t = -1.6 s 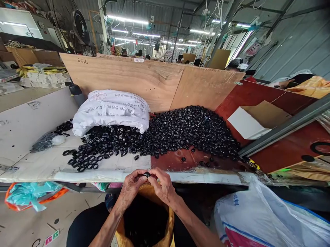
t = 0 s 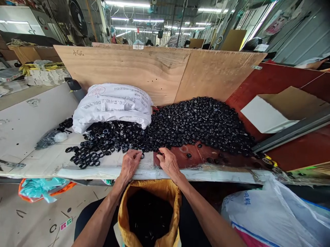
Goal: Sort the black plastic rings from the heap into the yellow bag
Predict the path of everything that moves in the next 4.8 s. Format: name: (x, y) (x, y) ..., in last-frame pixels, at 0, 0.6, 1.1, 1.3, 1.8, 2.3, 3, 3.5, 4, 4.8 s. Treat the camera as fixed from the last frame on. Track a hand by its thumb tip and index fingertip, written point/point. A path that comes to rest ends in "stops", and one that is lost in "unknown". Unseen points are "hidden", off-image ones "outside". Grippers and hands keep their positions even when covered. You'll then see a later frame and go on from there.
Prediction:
black plastic piece: hidden (154, 154) (148, 159) (148, 159) (148, 160) (148, 160) hidden hidden hidden hidden
bunch of black plastic rings: (87, 156) (87, 156) (87, 156) (87, 156) (87, 156) (87, 156) (87, 156) (99, 148) (132, 145) (133, 147)
left hand: (140, 154)/(143, 155) (145, 162)/(145, 155) (146, 162)/(147, 158) (146, 162)/(148, 158) (147, 162)/(149, 159) (145, 161)/(147, 159) (124, 174)/(116, 164) (112, 160)/(96, 144) (142, 157)/(123, 145) (122, 162)/(103, 151)
right hand: (160, 155)/(157, 152) (153, 158)/(151, 155) (150, 161)/(149, 159) (149, 159)/(150, 162) (150, 159)/(149, 162) (149, 161)/(150, 163) (157, 172)/(158, 170) (165, 166)/(166, 167) (169, 163)/(168, 162) (165, 164)/(165, 161)

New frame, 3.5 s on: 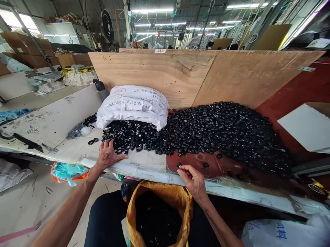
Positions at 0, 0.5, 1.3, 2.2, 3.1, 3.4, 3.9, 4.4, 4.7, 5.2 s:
black plastic ring: hidden hidden hidden (173, 163) (167, 157) (168, 158) (169, 162) (170, 163) stops
black plastic piece: hidden hidden hidden (180, 163) (177, 159) (170, 158) (170, 162) (171, 163) stops
bunch of black plastic rings: (116, 143) (147, 144) (147, 147) stops
left hand: (126, 155)/(113, 139) (155, 157)/(137, 143) (135, 158)/(119, 146) (170, 165)/(172, 160) (168, 160)/(166, 156) (168, 161)/(167, 157) (170, 165)/(169, 161) (170, 166)/(170, 164) (170, 169)/(170, 166) (171, 169)/(170, 166)
right hand: (179, 170)/(179, 171) (182, 167)/(182, 166) (178, 168)/(179, 164) (180, 167)/(179, 162) (178, 162)/(176, 158) (172, 162)/(171, 159) (172, 165)/(171, 159) (175, 166)/(171, 163) stops

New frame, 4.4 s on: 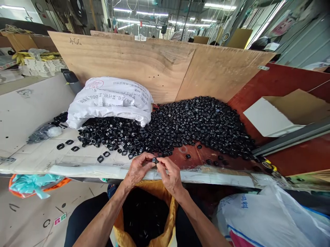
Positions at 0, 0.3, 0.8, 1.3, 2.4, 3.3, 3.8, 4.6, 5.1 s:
black plastic ring: (154, 161) (154, 164) (155, 162) (150, 163) (152, 159) (152, 180) (151, 186) hidden hidden
black plastic piece: (155, 161) (155, 164) (156, 162) (151, 163) (153, 159) (153, 180) (153, 186) hidden hidden
right hand: (159, 163)/(155, 160) (159, 166)/(155, 163) (158, 164)/(156, 160) (156, 163)/(150, 161) (153, 160)/(152, 160) (155, 183)/(153, 182) (154, 187)/(152, 189) (170, 156)/(166, 151) (165, 161)/(163, 158)

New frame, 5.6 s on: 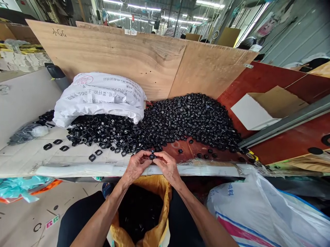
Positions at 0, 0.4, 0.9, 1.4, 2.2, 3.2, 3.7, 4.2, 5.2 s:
black plastic ring: (152, 156) (153, 158) (153, 160) (152, 159) (152, 158) (147, 186) hidden hidden hidden
black plastic ring: hidden hidden hidden hidden hidden (133, 159) (136, 159) (140, 160) (140, 161)
left hand: (153, 161)/(152, 156) (153, 162)/(153, 158) (152, 163)/(155, 158) (152, 162)/(153, 157) (152, 162)/(153, 158) (143, 183)/(146, 180) (138, 158)/(139, 158) (139, 163)/(139, 157) (139, 164)/(141, 161)
right hand: (154, 159)/(153, 155) (155, 160)/(153, 158) (157, 156)/(155, 159) (156, 157)/(155, 160) (155, 162)/(154, 162) (152, 177)/(153, 181) (159, 153)/(158, 150) (153, 160)/(153, 158) (143, 161)/(143, 164)

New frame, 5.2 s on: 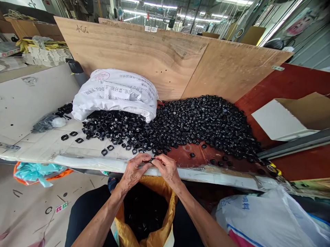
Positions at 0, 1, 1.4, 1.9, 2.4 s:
left hand: (150, 163)/(152, 160) (148, 162)/(150, 159) (149, 168)/(151, 165) (156, 158)/(157, 155) (156, 158)/(157, 157)
right hand: (154, 160)/(153, 163) (153, 164)/(153, 164) (155, 168)/(151, 166) (172, 154)/(166, 146) (167, 154)/(166, 152)

